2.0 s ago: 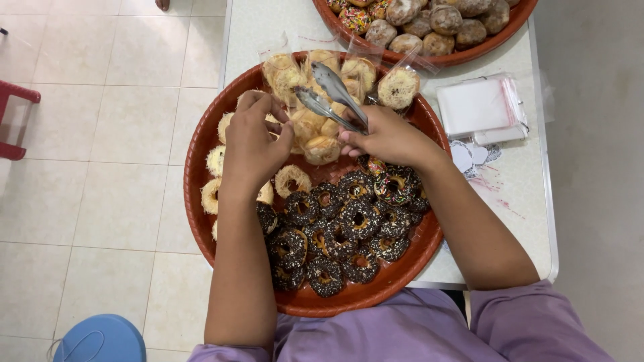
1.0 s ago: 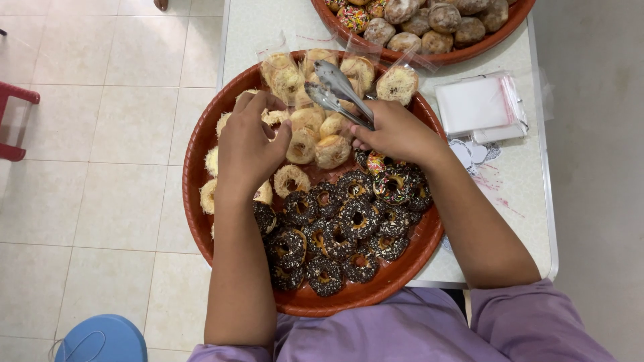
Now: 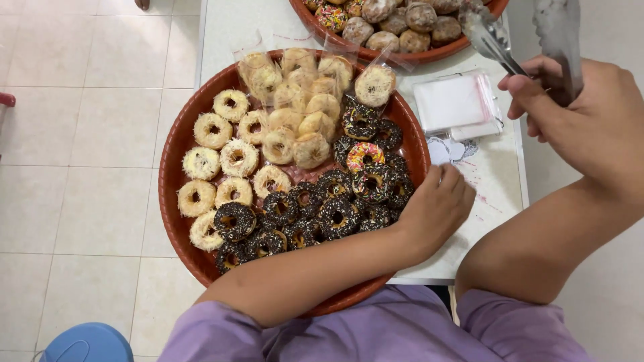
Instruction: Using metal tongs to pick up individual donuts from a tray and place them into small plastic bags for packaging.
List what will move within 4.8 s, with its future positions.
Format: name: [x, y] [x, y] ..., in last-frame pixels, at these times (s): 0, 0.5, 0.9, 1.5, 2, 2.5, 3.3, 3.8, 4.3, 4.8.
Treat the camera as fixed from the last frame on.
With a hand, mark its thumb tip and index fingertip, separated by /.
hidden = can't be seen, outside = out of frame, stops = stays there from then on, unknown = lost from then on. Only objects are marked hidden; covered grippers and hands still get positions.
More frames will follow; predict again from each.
metal tongs: [533, 55] [535, 56] [456, 78] [446, 75] [442, 77] [410, 75] [393, 70] [400, 62] [383, 74] [423, 54]
small clear plastic bag: hidden [443, 201] [411, 169] [400, 138] [402, 138] [386, 134] [357, 139] [358, 142] [345, 144] [356, 147]
left hand: [456, 195]/[457, 184] [430, 195]/[463, 143] [406, 163]/[394, 128] unknown
right hand: [509, 76]/[508, 98] [506, 77]/[506, 92] [433, 131]/[439, 116] [430, 123]/[433, 102] [428, 125]/[431, 103] [384, 121]/[383, 106] [373, 108]/[364, 115] [366, 117]/[371, 91] [353, 129]/[364, 111] [392, 117]/[403, 103]

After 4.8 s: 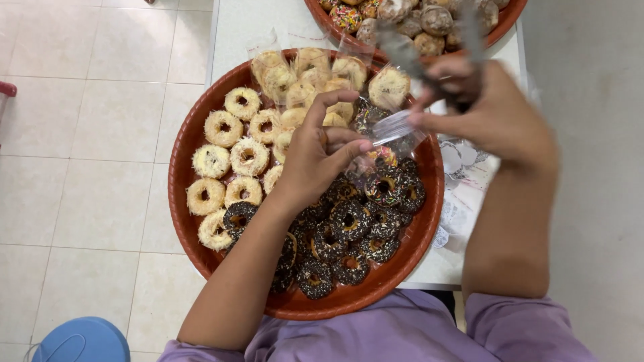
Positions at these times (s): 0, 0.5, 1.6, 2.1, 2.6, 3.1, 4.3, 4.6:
metal tongs: [443, 62] [461, 95] [444, 120] [422, 130] [409, 120] [404, 124] [360, 114] [298, 142]
small clear plastic bag: [370, 153] [351, 119] [367, 129] [382, 131] [376, 122] [374, 127] [169, 68] [132, 70]
left hand: [369, 147]/[353, 99] [351, 124]/[329, 94] [360, 142]/[356, 118] [367, 141]/[368, 125] [356, 133]/[376, 125] [366, 141]/[360, 112] [158, 78]/[154, 79] [115, 78]/[113, 78]
right hand: [408, 124]/[419, 110] [467, 143]/[475, 129] [458, 137]/[455, 111] [422, 143]/[415, 123] [395, 146]/[412, 100] [405, 150]/[410, 89] [362, 151]/[364, 94] [310, 164]/[305, 119]

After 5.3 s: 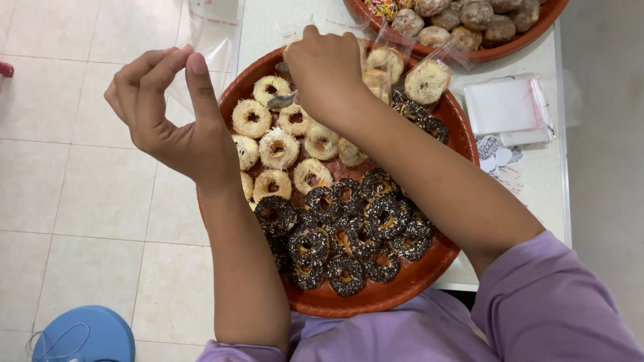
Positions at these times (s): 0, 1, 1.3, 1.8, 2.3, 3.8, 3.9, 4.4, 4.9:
metal tongs: [287, 90] [277, 84] [318, 76] [517, 133] [523, 145] [505, 149] stops
small clear plastic bag: [208, 45] [211, 43] [220, 39] [390, 107] [426, 129] [432, 133] stops
cheese-topped ring donut: [271, 90] [260, 80] [276, 79] [446, 128] [455, 140] [446, 142] [444, 143] [448, 138] [444, 146]
left hand: [191, 53]/[191, 53] [196, 53]/[195, 50] [208, 55]/[203, 45] [376, 102]/[376, 93] [413, 130]/[420, 111] [421, 131]/[428, 132] [422, 133]/[428, 132] [420, 131]/[429, 130] [418, 128]/[426, 127]
right hand: [308, 89]/[307, 83] [288, 90]/[300, 66] [330, 95]/[341, 64] [515, 160]/[522, 114] [526, 174]/[527, 126] [512, 173]/[516, 128] [508, 172]/[512, 128] [516, 170]/[522, 129] [512, 174]/[515, 128]

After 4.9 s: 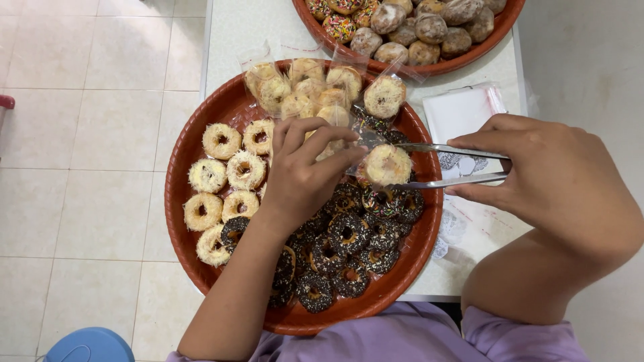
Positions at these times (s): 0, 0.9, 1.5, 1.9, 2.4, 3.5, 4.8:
metal tongs: [448, 166] [443, 153] [437, 155] [437, 156] [426, 156] [457, 146] [448, 149]
small clear plastic bag: [368, 156] [363, 143] [360, 149] [361, 150] [360, 150] [356, 143] [369, 146]
cheese-topped ring donut: [387, 165] [388, 147] [382, 148] [381, 150] [374, 150] [373, 143] [359, 146]
left hand: [359, 150]/[361, 150] [356, 148]/[362, 144] [367, 159]/[328, 99] [371, 166]/[322, 97] [366, 161]/[318, 99] [358, 157]/[320, 99] [360, 158]/[323, 99]
right hand: [453, 190]/[455, 144] [452, 181]/[464, 132] [439, 185]/[453, 136] [438, 184]/[452, 138] [428, 186]/[446, 135] [465, 179]/[465, 124] [450, 177]/[454, 127]

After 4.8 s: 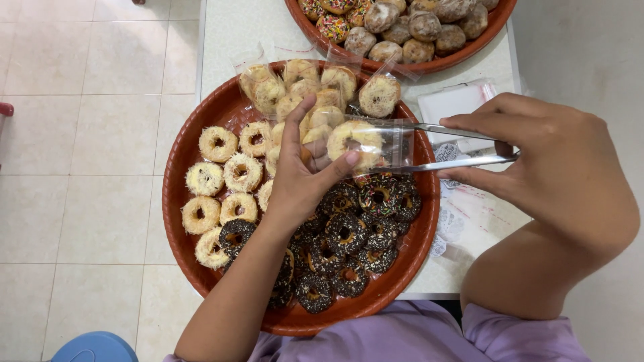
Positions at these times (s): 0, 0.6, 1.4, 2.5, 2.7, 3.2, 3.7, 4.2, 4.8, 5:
metal tongs: [443, 147] [437, 148] [446, 151] [533, 121] [528, 124] [530, 130] [549, 70] [521, 119] [485, 171] [493, 174]
small clear plastic bag: [364, 146] [365, 149] [367, 151] [201, 97] [212, 93] [226, 100] stops
cheese-topped ring donut: [354, 146] [348, 148] [350, 152] [205, 104] [212, 99] [226, 104] stops
left hand: [354, 158]/[316, 99] [354, 153]/[322, 101] [349, 152]/[335, 110] [219, 113]/[197, 101] [221, 107]/[200, 94] [221, 117]/[213, 101] [236, 105]/[187, 65] [326, 141]/[324, 122] [279, 127]/[281, 115] [284, 128]/[286, 118]
right hand: [446, 175]/[448, 124] [437, 176]/[441, 125] [446, 180]/[446, 126] [513, 159]/[547, 89] [509, 164]/[538, 90] [507, 165]/[532, 93] [545, 99]/[579, 69] [488, 160]/[516, 157] [476, 196]/[477, 195] [485, 196]/[485, 199]

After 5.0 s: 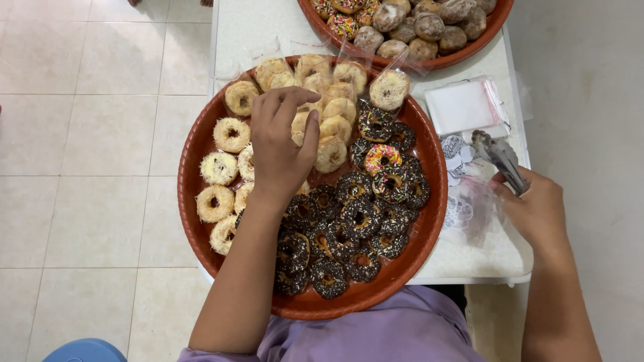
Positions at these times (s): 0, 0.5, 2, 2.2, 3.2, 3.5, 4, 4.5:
metal tongs: [501, 163] [487, 168] [572, 170] [591, 114] [513, 60] [500, 65] [479, 60] [454, 64]
bunch of labeled plastic bags: [470, 209] [467, 207] [516, 198] [529, 147] [463, 106] stops
right hand: [494, 183]/[493, 187] [461, 198]/[480, 191] [537, 195]/[550, 191] [554, 146]/[567, 145] [480, 99]/[512, 77] [475, 99]/[498, 89] [467, 100]/[477, 82] [456, 109]/[452, 87]

